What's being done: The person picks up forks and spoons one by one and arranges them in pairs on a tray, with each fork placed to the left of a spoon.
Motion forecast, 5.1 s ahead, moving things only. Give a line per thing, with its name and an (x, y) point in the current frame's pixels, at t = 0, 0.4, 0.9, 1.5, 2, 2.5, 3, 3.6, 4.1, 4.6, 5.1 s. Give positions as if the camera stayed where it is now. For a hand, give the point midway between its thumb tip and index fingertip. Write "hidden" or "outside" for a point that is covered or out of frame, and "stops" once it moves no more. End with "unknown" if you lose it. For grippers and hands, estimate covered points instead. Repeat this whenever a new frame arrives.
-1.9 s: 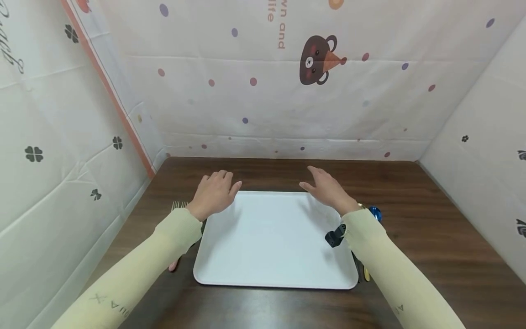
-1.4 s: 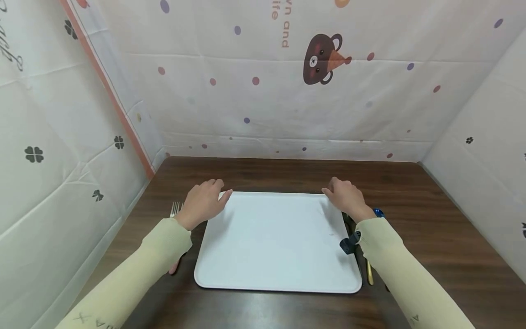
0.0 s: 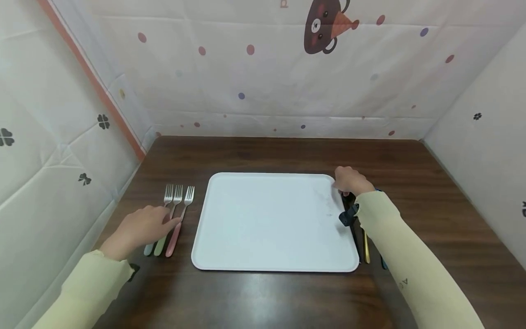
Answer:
fork with pink handle: (180, 222) (180, 222) (180, 222) (180, 222) (180, 220) (183, 218) (191, 214) (206, 213) (210, 216) stops
left hand: (171, 229) (172, 234) (176, 240) (174, 240) (175, 239) (178, 234) (186, 228) (202, 228) (205, 231) (208, 235) (209, 235)

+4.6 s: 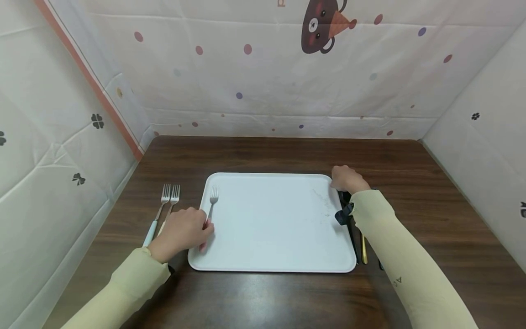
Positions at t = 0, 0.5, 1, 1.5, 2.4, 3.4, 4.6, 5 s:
left hand: (205, 235) (206, 235) (208, 235) (198, 221) (197, 226) stops
right hand: (337, 184) (337, 184) (336, 184) (337, 183) (336, 184) (348, 182) (355, 213) (352, 214)

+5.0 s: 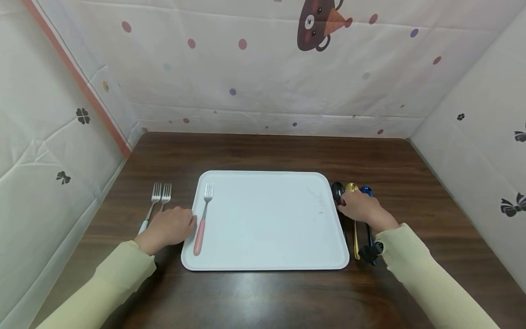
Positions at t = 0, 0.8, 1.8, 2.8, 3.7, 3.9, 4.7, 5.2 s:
black long spoon: (344, 220) (343, 219) (345, 216) (333, 213) (319, 212) (318, 212) (311, 212) (302, 214)
right hand: (345, 212) (344, 212) (348, 208) (335, 206) (320, 204) (319, 204) (312, 204) (304, 206)

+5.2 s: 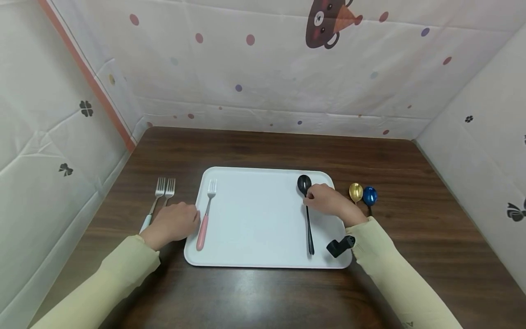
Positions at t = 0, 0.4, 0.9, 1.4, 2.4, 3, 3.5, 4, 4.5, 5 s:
black long spoon: (307, 213) (300, 214) (296, 215) (292, 216) (289, 216) (285, 217) (283, 217) (279, 218) (277, 217) (274, 217)
right hand: (308, 205) (302, 206) (297, 207) (293, 207) (289, 208) (286, 209) (284, 209) (282, 209) (280, 209) (277, 209)

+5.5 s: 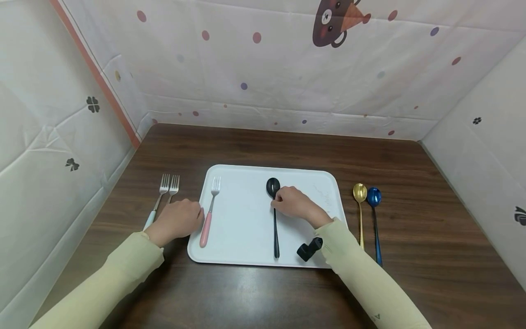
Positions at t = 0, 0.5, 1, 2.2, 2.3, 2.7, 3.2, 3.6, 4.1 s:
black long spoon: (275, 216) (273, 216) (271, 216) (264, 216) (263, 216) (261, 215) (256, 216) (252, 216) (248, 216)
right hand: (277, 209) (274, 209) (273, 209) (266, 208) (266, 208) (263, 207) (259, 208) (255, 207) (251, 208)

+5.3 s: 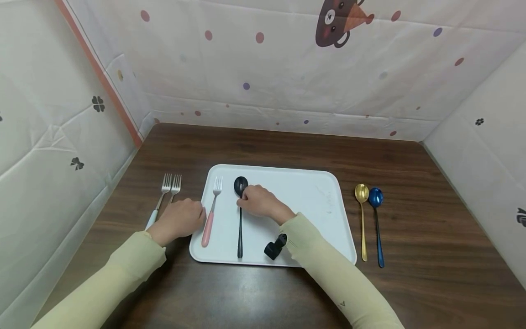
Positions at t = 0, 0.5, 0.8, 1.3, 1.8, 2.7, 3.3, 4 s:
black long spoon: (241, 216) (238, 216) (235, 215) (233, 214) (231, 214) stops
right hand: (244, 207) (242, 207) (239, 207) (237, 206) (235, 206) stops

